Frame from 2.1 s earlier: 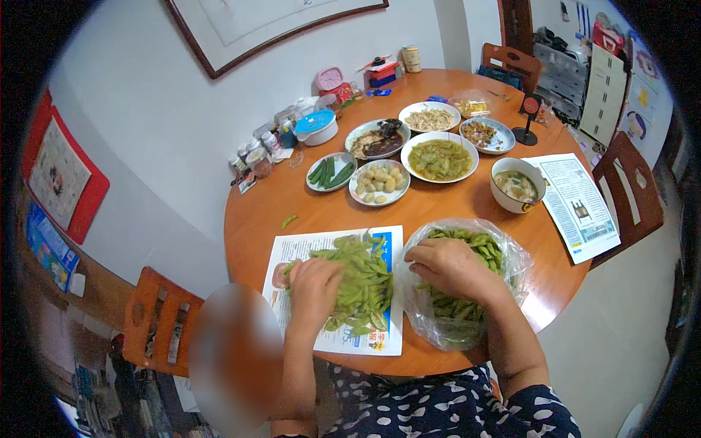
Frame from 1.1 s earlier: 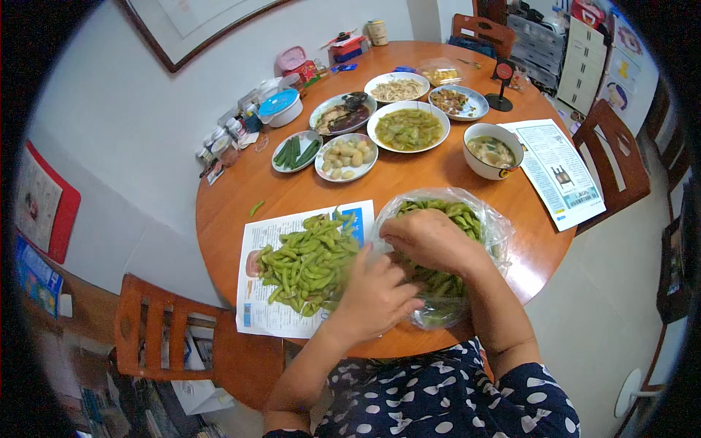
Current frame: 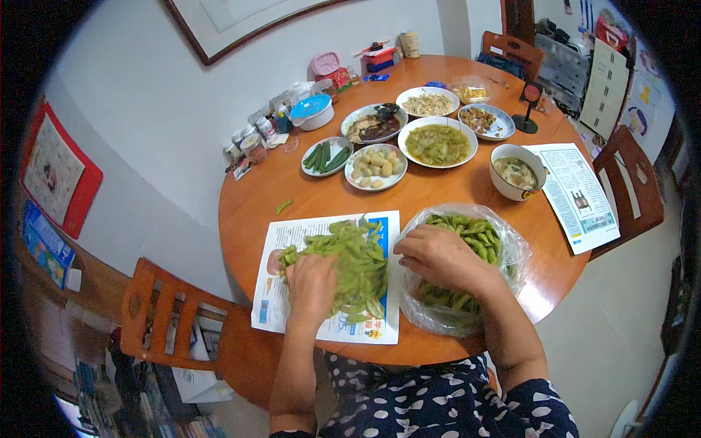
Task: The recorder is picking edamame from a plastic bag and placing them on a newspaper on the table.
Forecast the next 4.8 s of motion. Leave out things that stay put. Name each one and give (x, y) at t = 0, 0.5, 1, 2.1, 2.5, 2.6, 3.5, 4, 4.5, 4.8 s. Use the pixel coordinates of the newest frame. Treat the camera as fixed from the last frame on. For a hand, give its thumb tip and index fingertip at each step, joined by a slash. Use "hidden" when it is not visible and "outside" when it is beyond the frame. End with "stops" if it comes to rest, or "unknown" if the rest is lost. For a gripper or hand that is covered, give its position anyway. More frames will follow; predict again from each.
left hand: (332, 272)/(334, 256) (329, 265)/(336, 255) (390, 272)/(387, 261) (345, 282)/(340, 269) (341, 284)/(340, 274) (341, 284)/(341, 274) (333, 282)/(338, 270) (336, 285)/(343, 268) (377, 290)/(377, 274) (384, 279)/(380, 262)
right hand: (406, 263)/(401, 253) (403, 266)/(399, 257) (401, 263)/(396, 252) (414, 275)/(410, 266) (411, 270)/(406, 261) (411, 270)/(406, 260) (398, 277)/(391, 267) (403, 261)/(396, 249) (390, 289)/(382, 273) (404, 274)/(399, 261)

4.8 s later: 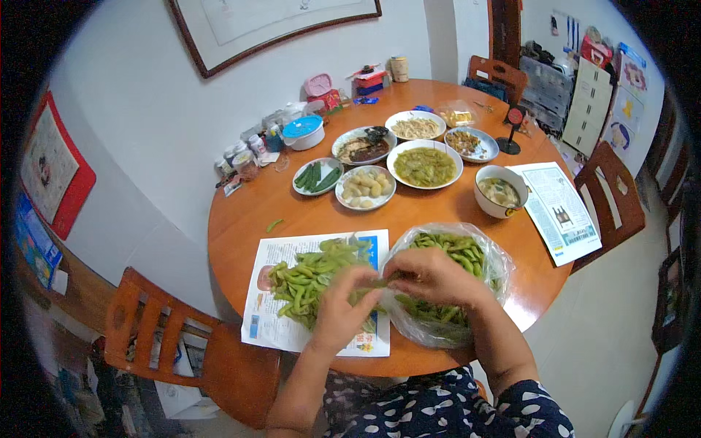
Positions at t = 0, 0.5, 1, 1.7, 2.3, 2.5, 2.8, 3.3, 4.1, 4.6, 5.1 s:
left hand: (375, 292)/(371, 276) (311, 279)/(311, 268) (339, 279)/(337, 267) (392, 274)/(388, 262) (346, 272)/(346, 261) (349, 272)/(351, 258) (360, 274)/(361, 259) (389, 319)/(386, 314) (377, 284)/(373, 277) (342, 296)/(340, 278) (342, 305)/(340, 292)
right hand: (395, 287)/(390, 275) (442, 271)/(443, 263) (418, 269)/(421, 262) (406, 280)/(394, 254) (429, 270)/(424, 266) (428, 267)/(424, 265) (422, 266)/(419, 264) (414, 266)/(411, 260) (385, 292)/(383, 274) (439, 261)/(437, 257) (406, 273)/(399, 260)

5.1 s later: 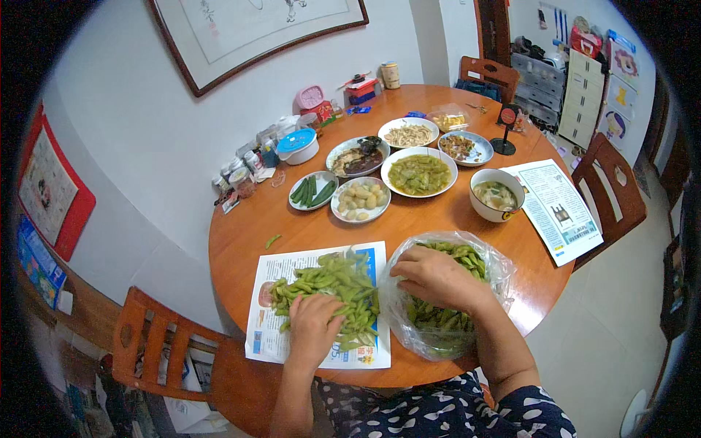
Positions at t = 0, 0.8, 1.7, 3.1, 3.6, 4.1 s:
left hand: (344, 318)/(341, 305) (378, 300)/(375, 291) (337, 314)/(334, 305) (377, 298)/(376, 290) (336, 300)/(332, 282) (336, 304)/(335, 292)
right hand: (405, 285)/(397, 272) (393, 301)/(385, 288) (414, 277)/(409, 270) (397, 292)/(392, 285) (440, 266)/(436, 263) (423, 274)/(421, 270)

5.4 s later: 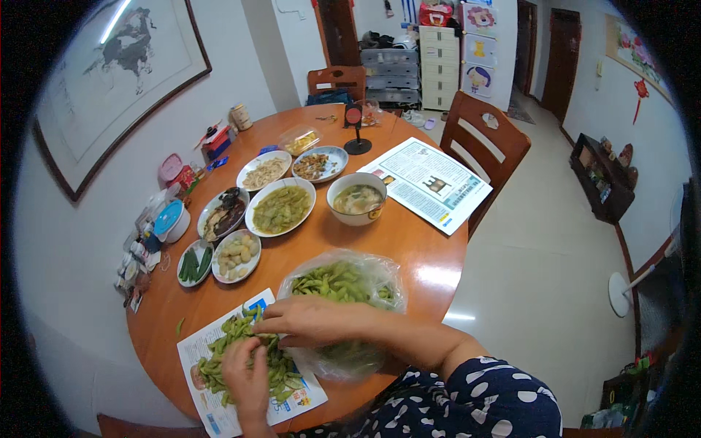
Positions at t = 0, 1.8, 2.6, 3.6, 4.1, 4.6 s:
left hand: (258, 352)/(255, 344) (281, 345)/(274, 339) (263, 364)/(252, 354) (268, 357)/(260, 352) (281, 352)/(274, 344) (286, 370)/(276, 362)
right hand: (284, 343)/(269, 331) (292, 338)/(282, 329) (323, 290)/(325, 289) (299, 326)/(294, 318) (294, 343)/(284, 336) (326, 291)/(326, 288)

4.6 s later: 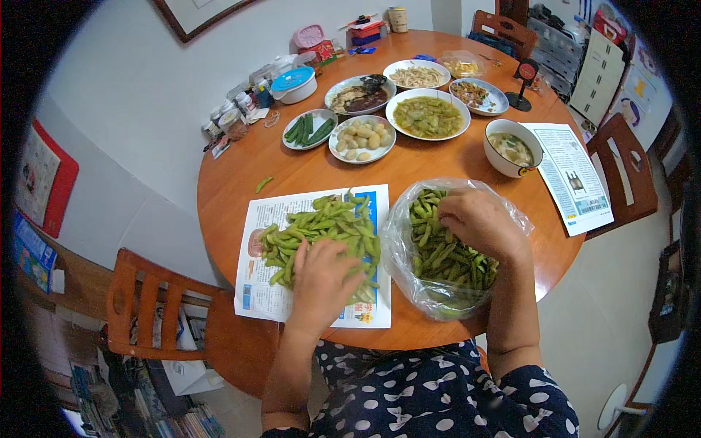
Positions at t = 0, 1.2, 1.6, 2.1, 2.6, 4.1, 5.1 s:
left hand: (361, 278)/(355, 265) (367, 254)/(365, 248) (386, 246)/(382, 237) (351, 273)/(348, 259) (350, 272)/(348, 262) (338, 268)/(336, 253) (335, 265)/(332, 256)
right hand: (448, 219)/(449, 217) (392, 261)/(384, 242) (399, 252)/(398, 240) (450, 227)/(443, 220) (430, 220)/(419, 211) (452, 222)/(459, 222) (393, 253)/(392, 241)

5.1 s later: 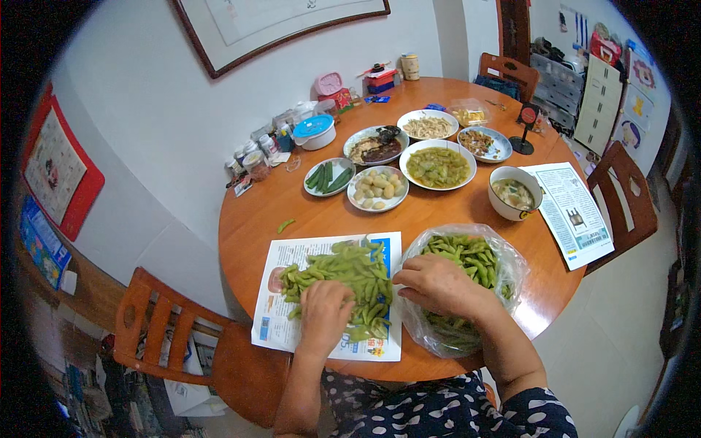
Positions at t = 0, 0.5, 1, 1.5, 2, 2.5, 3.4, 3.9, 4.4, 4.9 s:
left hand: (351, 304)/(348, 295) (352, 303)/(348, 297) (342, 294)/(338, 289) (380, 298)/(377, 289) (353, 280)/(354, 269) (359, 279)/(367, 264) (354, 277)/(355, 268) (395, 290)/(396, 279) (352, 289)/(349, 273) (344, 291)/(343, 275)
right hand: (405, 293)/(404, 283) (403, 294)/(406, 287) (403, 293)/(397, 283) (398, 301)/(392, 285) (442, 271)/(441, 262) (448, 273)/(447, 261) (417, 280)/(411, 265) (416, 290)/(408, 276) (457, 271)/(460, 259) (452, 267)/(456, 252)

